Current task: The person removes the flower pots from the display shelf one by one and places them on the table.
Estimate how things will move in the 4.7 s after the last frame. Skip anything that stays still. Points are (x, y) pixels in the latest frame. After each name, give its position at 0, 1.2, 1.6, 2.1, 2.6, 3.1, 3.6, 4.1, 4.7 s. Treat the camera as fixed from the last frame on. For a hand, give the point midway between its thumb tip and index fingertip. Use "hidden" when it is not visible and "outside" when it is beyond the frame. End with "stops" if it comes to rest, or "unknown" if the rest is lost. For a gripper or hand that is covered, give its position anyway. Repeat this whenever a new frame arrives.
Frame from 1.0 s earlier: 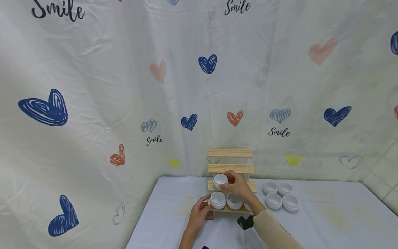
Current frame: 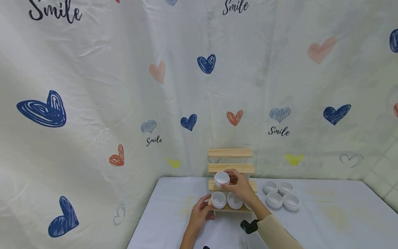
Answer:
small white flower pot: (222, 180) (236, 186) (240, 188) (244, 191) (248, 194) (254, 197) (260, 199) (266, 202) (274, 207)
right hand: (227, 179) (242, 185) (246, 187) (250, 190) (254, 194) (259, 197) (265, 198) (271, 201) (280, 207)

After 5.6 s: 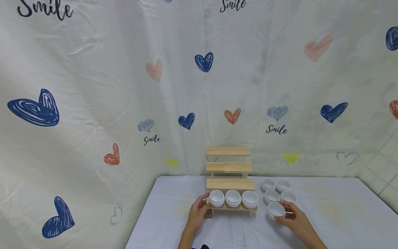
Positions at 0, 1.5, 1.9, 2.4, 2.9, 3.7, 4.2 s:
right hand: (282, 210) (284, 211) (284, 211) (283, 210) (285, 209) (274, 196) (257, 192)

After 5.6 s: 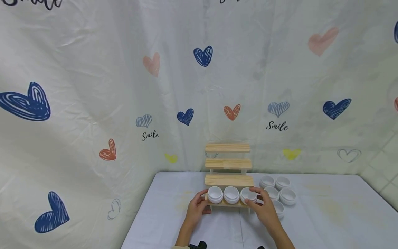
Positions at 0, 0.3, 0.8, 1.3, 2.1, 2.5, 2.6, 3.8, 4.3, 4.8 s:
small white flower pot: (248, 196) (249, 197) (250, 198) (252, 199) (259, 201) (271, 198) (274, 198) (306, 206) (300, 211) (294, 213)
right hand: (253, 194) (254, 195) (255, 197) (256, 199) (264, 200) (275, 198) (278, 198) (312, 202) (306, 207) (300, 210)

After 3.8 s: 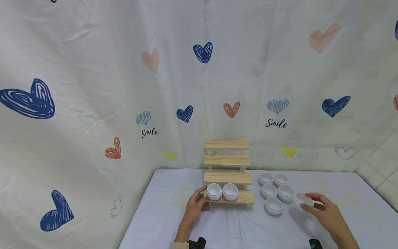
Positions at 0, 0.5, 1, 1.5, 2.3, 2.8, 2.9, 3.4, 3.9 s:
small white flower pot: (304, 202) (298, 206) (292, 208) stops
right hand: (309, 198) (304, 203) (298, 206) (297, 205) (298, 205) (297, 204) (297, 204) (299, 203) (293, 193)

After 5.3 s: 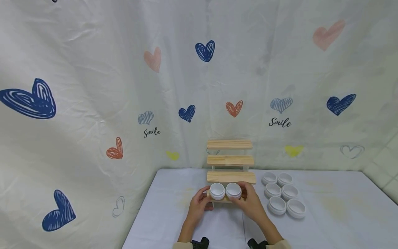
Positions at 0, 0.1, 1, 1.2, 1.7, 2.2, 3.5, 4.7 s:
small white flower pot: (233, 191) (233, 191) (234, 193) (235, 193) (237, 195) (239, 196) (248, 206) (276, 217)
right hand: (239, 191) (238, 191) (239, 192) (240, 192) (241, 194) (244, 196) (253, 205) (281, 218)

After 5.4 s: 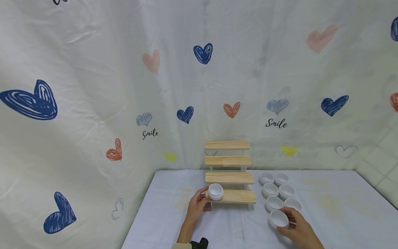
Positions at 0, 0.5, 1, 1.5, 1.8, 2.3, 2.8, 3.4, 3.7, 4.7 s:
right hand: (283, 220) (284, 220) (286, 221) (287, 221) (286, 220) (285, 220) (286, 220) (289, 216) (279, 212) (233, 202)

